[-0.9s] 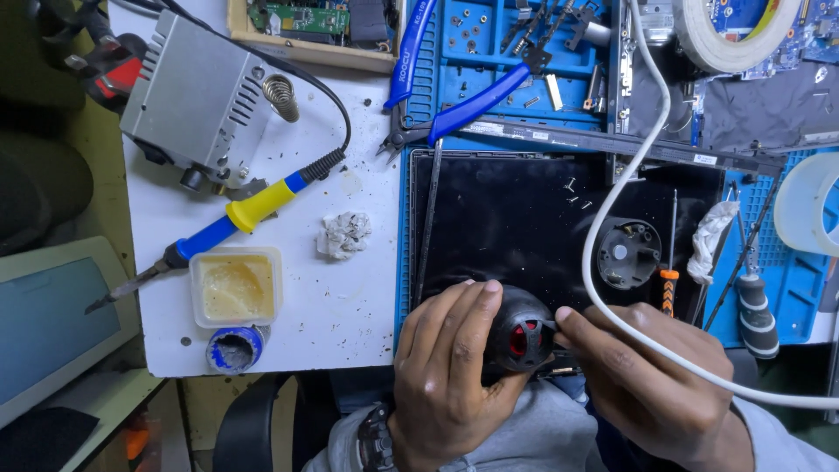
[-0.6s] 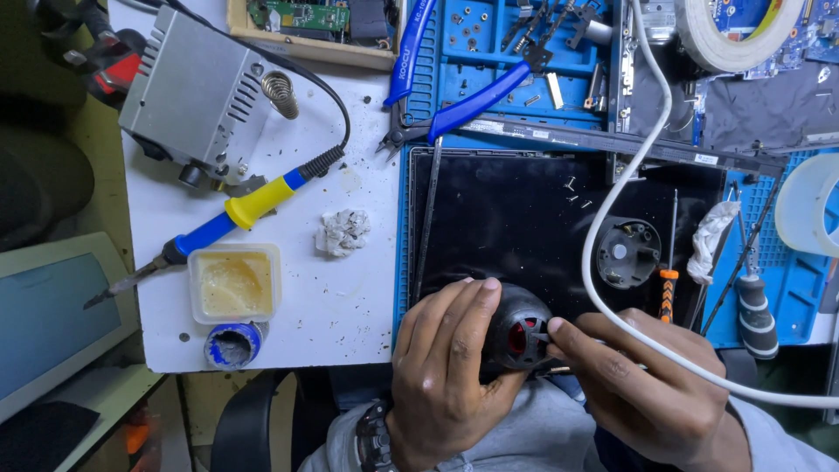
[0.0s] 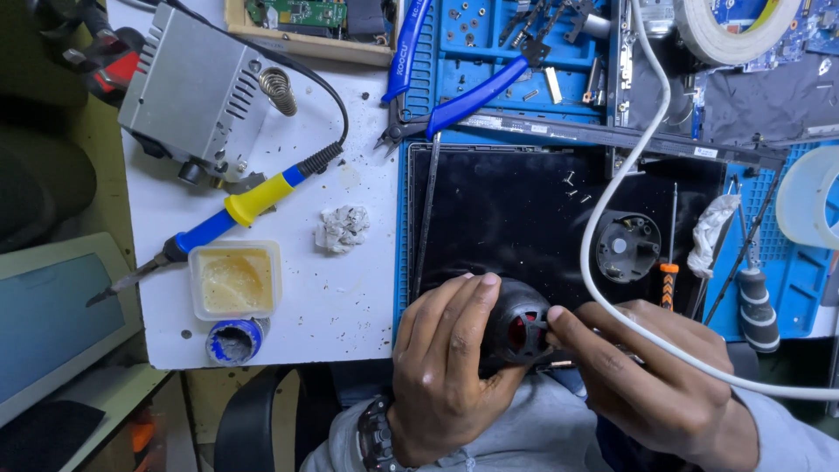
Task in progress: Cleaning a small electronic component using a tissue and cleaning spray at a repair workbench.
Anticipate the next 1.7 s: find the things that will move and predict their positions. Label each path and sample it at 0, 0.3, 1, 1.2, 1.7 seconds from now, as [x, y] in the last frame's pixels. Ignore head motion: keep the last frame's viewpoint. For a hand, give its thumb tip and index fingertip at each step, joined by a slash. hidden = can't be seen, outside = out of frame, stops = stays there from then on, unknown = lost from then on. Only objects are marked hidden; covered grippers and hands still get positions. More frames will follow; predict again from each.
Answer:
right hand: [570, 341]/[551, 322] [575, 333]/[559, 306] [573, 336]/[557, 322] [565, 344]/[551, 328] [572, 344]/[552, 329]

